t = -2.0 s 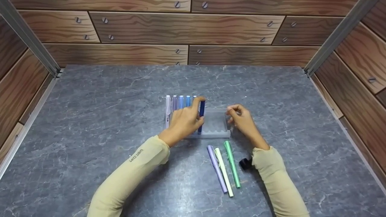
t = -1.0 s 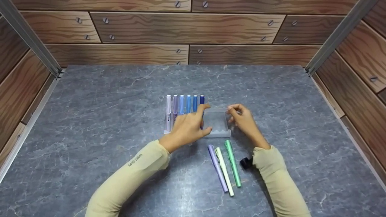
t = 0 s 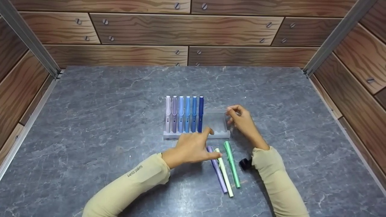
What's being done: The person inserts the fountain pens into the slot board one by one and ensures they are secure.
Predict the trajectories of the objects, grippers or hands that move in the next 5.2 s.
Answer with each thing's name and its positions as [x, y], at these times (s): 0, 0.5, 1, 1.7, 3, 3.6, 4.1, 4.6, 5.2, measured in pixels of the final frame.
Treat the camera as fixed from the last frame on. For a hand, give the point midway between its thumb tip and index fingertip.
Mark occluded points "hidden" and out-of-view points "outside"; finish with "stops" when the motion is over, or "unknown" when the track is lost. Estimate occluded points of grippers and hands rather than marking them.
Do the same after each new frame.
lavender fountain pen: [217, 169] [217, 169] [217, 169] [217, 169] [212, 169] [211, 168] [208, 163] [209, 156] [209, 143]
left hand: [223, 146] [223, 154] [219, 156] [217, 157] [213, 157] [213, 156] [214, 151] [215, 145] [214, 132]

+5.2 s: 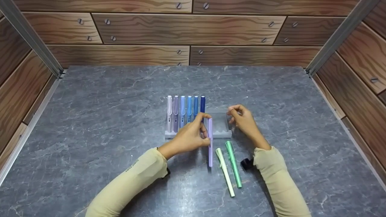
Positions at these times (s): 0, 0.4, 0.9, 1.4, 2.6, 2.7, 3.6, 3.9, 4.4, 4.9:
lavender fountain pen: [210, 142] [210, 133] [208, 126] [207, 120] [209, 112] stops
left hand: [215, 132] [214, 123] [212, 116] [211, 112] [213, 107] [214, 107] [215, 110] [215, 111] [214, 109] [217, 116]

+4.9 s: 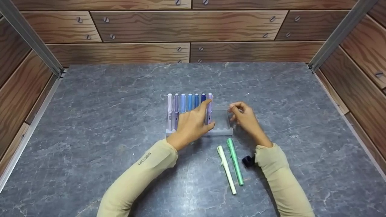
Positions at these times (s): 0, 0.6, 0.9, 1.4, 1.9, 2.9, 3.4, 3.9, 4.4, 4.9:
pale yellow-green fountain pen: [227, 170] [227, 170] [227, 170] [227, 170] [227, 170] [226, 169] [226, 170] [227, 169] [225, 164] [223, 159]
left hand: [218, 114] [227, 132] [229, 142] [228, 153] [225, 155] [225, 158] [227, 156] [227, 157] [229, 152] [230, 147]

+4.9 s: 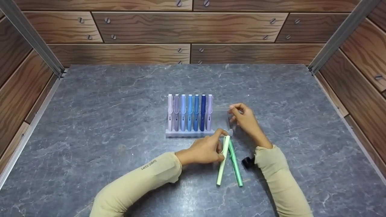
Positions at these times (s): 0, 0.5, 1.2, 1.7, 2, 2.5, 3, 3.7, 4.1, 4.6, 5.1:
pale yellow-green fountain pen: [223, 160] [222, 154] [221, 142] [221, 132] [220, 127] [219, 121] [219, 117] [218, 114] stops
left hand: [230, 149] [230, 143] [228, 132] [227, 126] [225, 121] [224, 116] [225, 113] [224, 111] [224, 112] [223, 111] [221, 110]

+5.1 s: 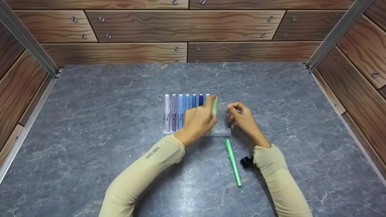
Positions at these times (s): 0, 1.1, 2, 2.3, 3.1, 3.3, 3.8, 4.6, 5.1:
bright green fountain pen: [233, 163] [233, 163] [233, 163] [233, 163] [232, 162] [231, 161] [229, 156] [230, 147] [231, 143]
left hand: [219, 109] [230, 136] [232, 149] [232, 150] [232, 151] [233, 149] [235, 144] [235, 134] [237, 130]

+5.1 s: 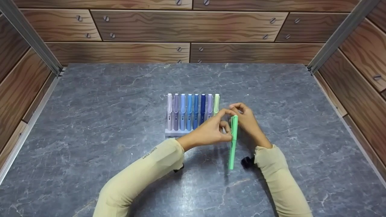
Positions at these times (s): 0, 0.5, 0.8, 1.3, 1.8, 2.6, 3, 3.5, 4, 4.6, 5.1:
bright green fountain pen: [233, 142] [233, 130] [230, 121] [227, 116] [225, 115] [225, 113] [225, 113] [224, 113] stops
left hand: [238, 130] [236, 119] [231, 112] [229, 108] [230, 110] [230, 111] [230, 112] [230, 111] [228, 108] [226, 107] [222, 109]

